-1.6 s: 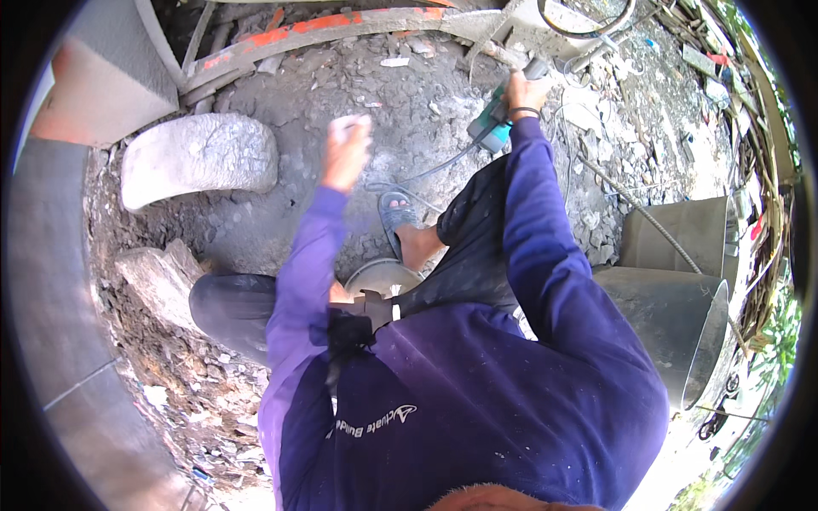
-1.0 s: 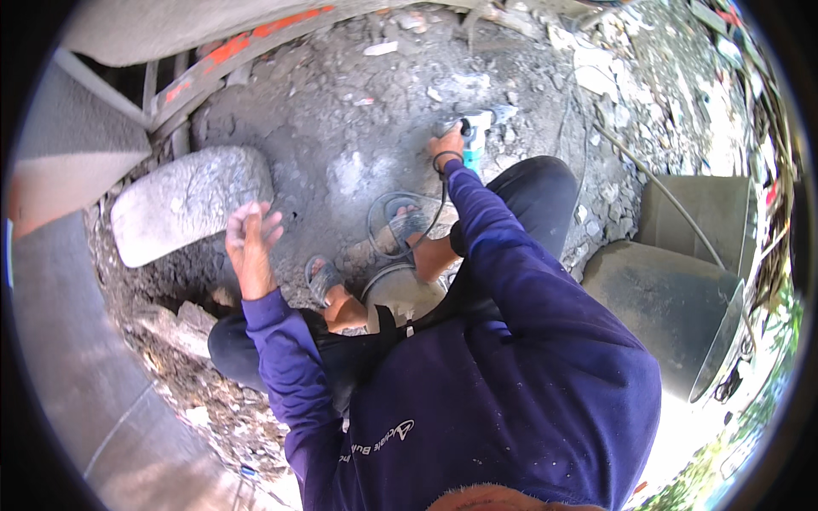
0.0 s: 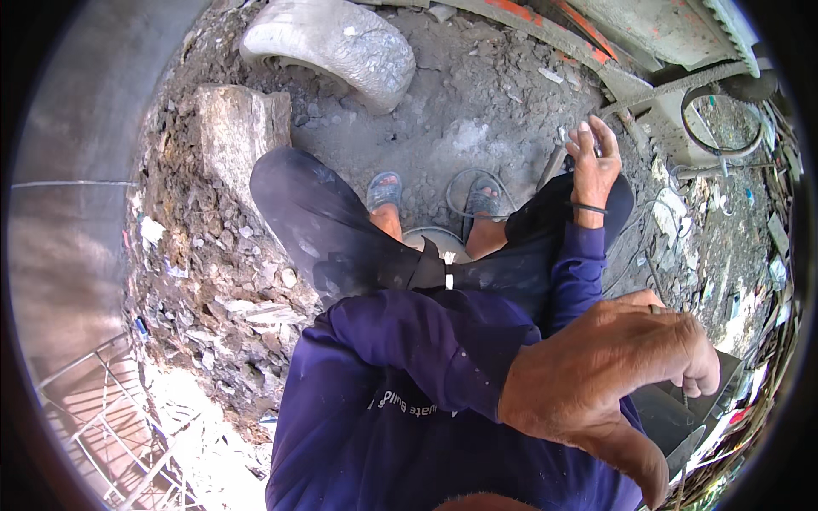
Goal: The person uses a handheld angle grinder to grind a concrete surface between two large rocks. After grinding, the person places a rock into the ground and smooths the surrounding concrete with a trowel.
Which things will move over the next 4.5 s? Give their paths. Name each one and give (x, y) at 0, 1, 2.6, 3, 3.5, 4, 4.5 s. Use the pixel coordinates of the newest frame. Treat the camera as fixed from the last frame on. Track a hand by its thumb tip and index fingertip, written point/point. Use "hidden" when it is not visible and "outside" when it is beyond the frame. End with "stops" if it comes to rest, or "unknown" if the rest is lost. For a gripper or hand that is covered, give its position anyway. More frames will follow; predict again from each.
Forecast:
grey power cord: (460, 211) (460, 211) (460, 211) (585, 260) (567, 303) (536, 272) (600, 297)
left hand: (618, 503)/(693, 363) (635, 495)/(718, 376) (306, 71)/(294, 78) (285, 84)/(274, 92) (249, 118)/(246, 122) (235, 148)/(254, 138) (250, 103)/(266, 97)
right hand: (584, 123)/(590, 117) (523, 217)/(525, 216) (534, 178)/(528, 174) (568, 259)/(572, 252) (543, 302)/(554, 286) (504, 253)/(507, 247) (526, 258)/(528, 260)

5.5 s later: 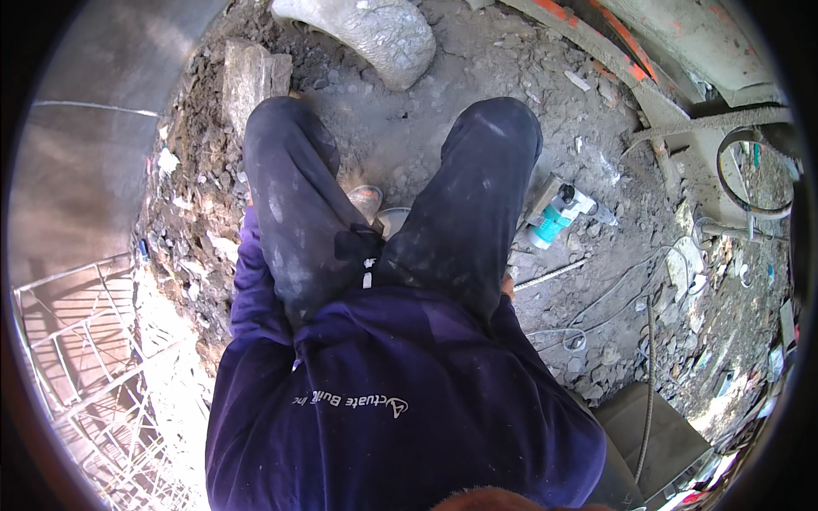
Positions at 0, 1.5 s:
left hand: (246, 177)/(266, 166) (368, 19)/(361, 5)
right hand: (511, 279)/(500, 288) (476, 57)/(483, 36)

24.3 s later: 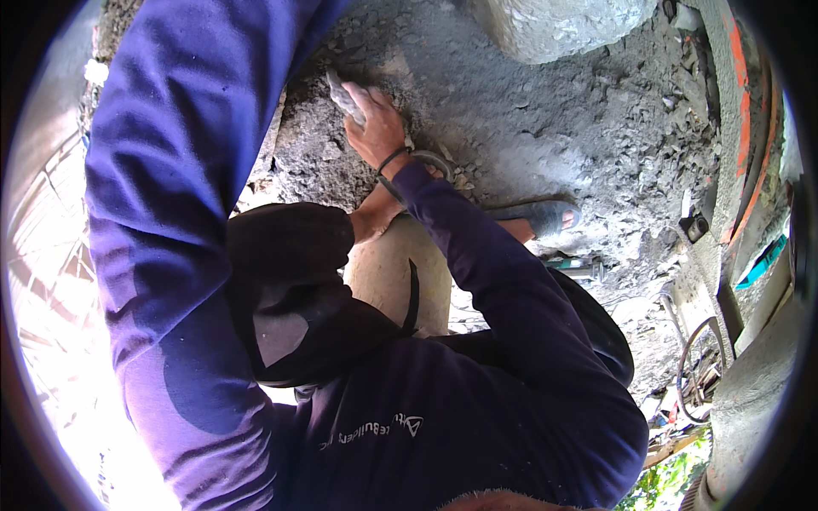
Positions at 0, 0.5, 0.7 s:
small flat grey stone: (345, 100) (374, 134) (394, 123)
right hand: (350, 120)/(348, 88) (376, 151)/(368, 122) (397, 139)/(397, 109)

